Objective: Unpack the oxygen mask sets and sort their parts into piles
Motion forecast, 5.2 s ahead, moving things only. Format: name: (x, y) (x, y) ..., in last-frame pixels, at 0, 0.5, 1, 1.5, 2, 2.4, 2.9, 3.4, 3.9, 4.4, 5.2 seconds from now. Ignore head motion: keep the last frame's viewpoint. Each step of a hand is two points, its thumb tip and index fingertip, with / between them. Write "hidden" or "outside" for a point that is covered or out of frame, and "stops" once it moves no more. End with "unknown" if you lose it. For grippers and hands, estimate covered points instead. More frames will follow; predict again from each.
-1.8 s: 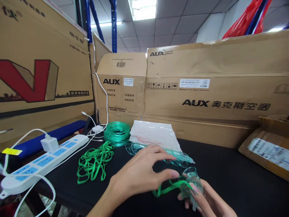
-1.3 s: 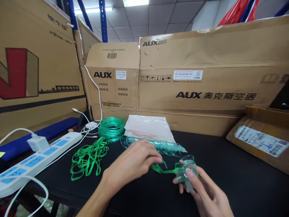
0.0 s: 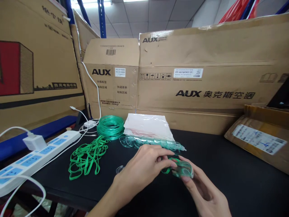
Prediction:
clear green oxygen mask: (182, 169) (190, 169) (198, 166) (183, 169) (176, 170) (178, 167) (181, 172) (180, 172) (183, 169) (178, 171) (180, 178)
green elastic strap: (171, 166) (176, 161) (120, 147) (97, 162) hidden hidden hidden hidden hidden hidden hidden
metal nose clip: hidden hidden hidden (182, 169) (171, 168) (174, 164) (181, 171) (182, 172) (182, 169) (179, 167) (180, 173)
left hand: (176, 163)/(178, 160) (174, 167)/(174, 170) (121, 128)/(122, 130) (118, 135)/(114, 134) (175, 161)/(168, 178) (180, 166)/(181, 172) (180, 174)/(184, 174) (183, 169)/(178, 166) (185, 174)/(182, 175) (178, 167)/(177, 172) (185, 185)/(190, 169)
right hand: (182, 172)/(179, 158) (188, 171)/(185, 159) (194, 168)/(193, 160) (179, 170)/(177, 159) (175, 174)/(173, 158) (180, 174)/(175, 157) (183, 171)/(179, 156) (181, 170)/(178, 159) (181, 169)/(179, 159) (179, 172)/(175, 161) (182, 167)/(175, 161)

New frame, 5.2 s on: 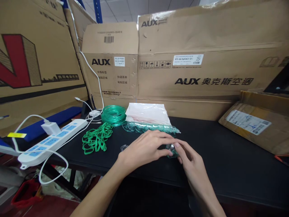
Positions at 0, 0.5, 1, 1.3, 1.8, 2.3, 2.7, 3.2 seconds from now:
clear green oxygen mask: (173, 151) (171, 149) (165, 149) (165, 148) (165, 148) (198, 118) (185, 126) (172, 132)
metal nose clip: (173, 146) (164, 140) (163, 138) (144, 126) (127, 149) hidden hidden hidden
left hand: (175, 154)/(180, 143) (169, 147)/(171, 134) (170, 145)/(172, 136) (149, 131)/(147, 128) (135, 155)/(135, 146) (150, 144)/(151, 135) (171, 132)/(172, 127) (166, 130)/(170, 125)
right hand: (174, 143)/(170, 139) (168, 147)/(167, 139) (166, 150)/(164, 140) (167, 149)/(164, 142) (167, 148)/(164, 141) (194, 122)/(201, 117) (182, 128)/(178, 123) (176, 133)/(170, 128)

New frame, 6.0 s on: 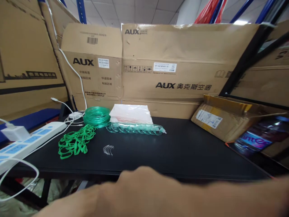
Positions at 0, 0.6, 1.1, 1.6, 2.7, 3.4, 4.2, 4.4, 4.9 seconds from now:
clear green oxygen mask: (159, 130) (159, 130) (160, 130) (159, 131) (135, 145) (135, 147) (144, 139) (145, 131) (144, 137)
metal nose clip: hidden hidden hidden hidden hidden (115, 147) (137, 136) (137, 127) (136, 133)

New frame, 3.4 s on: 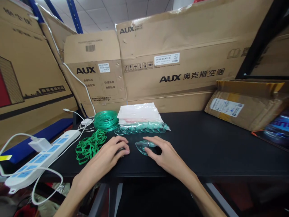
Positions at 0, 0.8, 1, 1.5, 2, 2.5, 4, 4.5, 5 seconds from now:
clear green oxygen mask: (145, 147) (154, 138) (154, 129) (153, 136) (154, 138) (156, 139) (156, 136) (157, 136) (160, 132)
metal nose clip: (126, 149) (146, 136) (144, 127) (144, 133) (147, 135) (148, 134) (148, 131) (149, 131) (155, 127)
left hand: (128, 149)/(128, 153) (147, 139)/(149, 133) (148, 132)/(149, 125) (147, 134)/(149, 129) (151, 137)/(152, 131) (152, 137)/(155, 131) (151, 132)/(154, 125) (152, 128)/(154, 126) (153, 125)/(153, 131)
right hand: (145, 147)/(141, 138) (149, 136)/(148, 133) (150, 126)/(149, 126) (149, 130)/(147, 131) (150, 132)/(148, 134) (152, 132)/(150, 133) (151, 137)/(152, 129) (154, 138)/(154, 130) (156, 136)/(158, 125)

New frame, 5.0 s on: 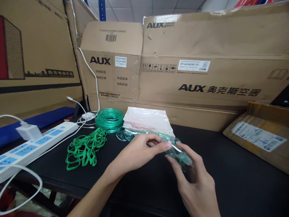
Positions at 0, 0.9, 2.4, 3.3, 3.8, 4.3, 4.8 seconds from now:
clear green oxygen mask: (179, 154) (173, 156) (179, 158) (180, 160) (182, 162) (183, 164) (185, 166)
metal nose clip: (174, 146) (174, 148) (176, 153) (178, 157) (180, 159) (185, 162) (187, 164)
left hand: (172, 144)/(169, 151) (172, 150)/(172, 149) (173, 153)/(173, 152) (173, 156)/(176, 157) (174, 157)/(176, 159) (177, 158)/(181, 160) (184, 166)/(186, 158)
right hand: (171, 158)/(177, 144) (175, 153)/(171, 144) (176, 156)/(178, 152) (178, 160)/(181, 160) (179, 163)/(182, 163) (186, 164)/(186, 166) (191, 163)/(189, 166)

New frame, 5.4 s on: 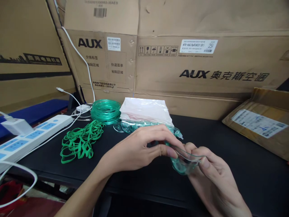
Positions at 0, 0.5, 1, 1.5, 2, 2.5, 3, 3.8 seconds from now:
clear green oxygen mask: (184, 161) (183, 160) (181, 165) (173, 157) (175, 149) (171, 153) (171, 156) (171, 160)
green elastic strap: hidden hidden hidden hidden hidden hidden (90, 132) (96, 91)
metal nose clip: (186, 159) (185, 158) (185, 168) (178, 152) (170, 142) (169, 144) (170, 147) (171, 151)
left hand: (180, 154)/(186, 156) (175, 147)/(184, 156) (174, 150)/(184, 164) (172, 144)/(178, 152) (169, 136)/(169, 148) (169, 136)/(166, 144) (98, 125)/(93, 131) (92, 84)/(90, 88)
right hand: (201, 156)/(191, 161) (196, 153)/(190, 161) (192, 157)/(190, 168) (185, 148)/(180, 154) (180, 145)/(178, 137) (164, 157)/(167, 139) unknown

